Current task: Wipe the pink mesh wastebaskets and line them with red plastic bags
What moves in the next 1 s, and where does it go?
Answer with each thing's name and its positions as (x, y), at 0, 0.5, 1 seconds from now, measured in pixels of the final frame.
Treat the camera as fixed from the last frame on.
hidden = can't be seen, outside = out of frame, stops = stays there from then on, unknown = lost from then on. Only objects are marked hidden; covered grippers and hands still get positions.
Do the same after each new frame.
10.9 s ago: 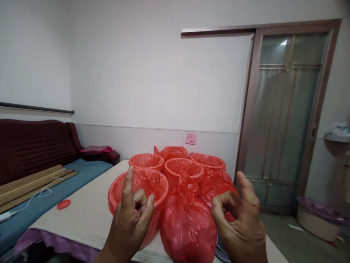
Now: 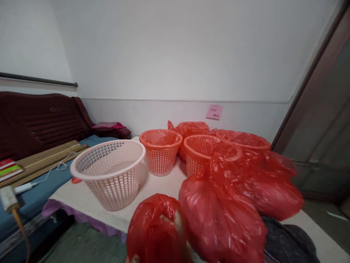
red plastic liner bag: hidden (160, 208) (164, 195)
full knotted red plastic bag: (221, 216) (221, 216) (214, 215)

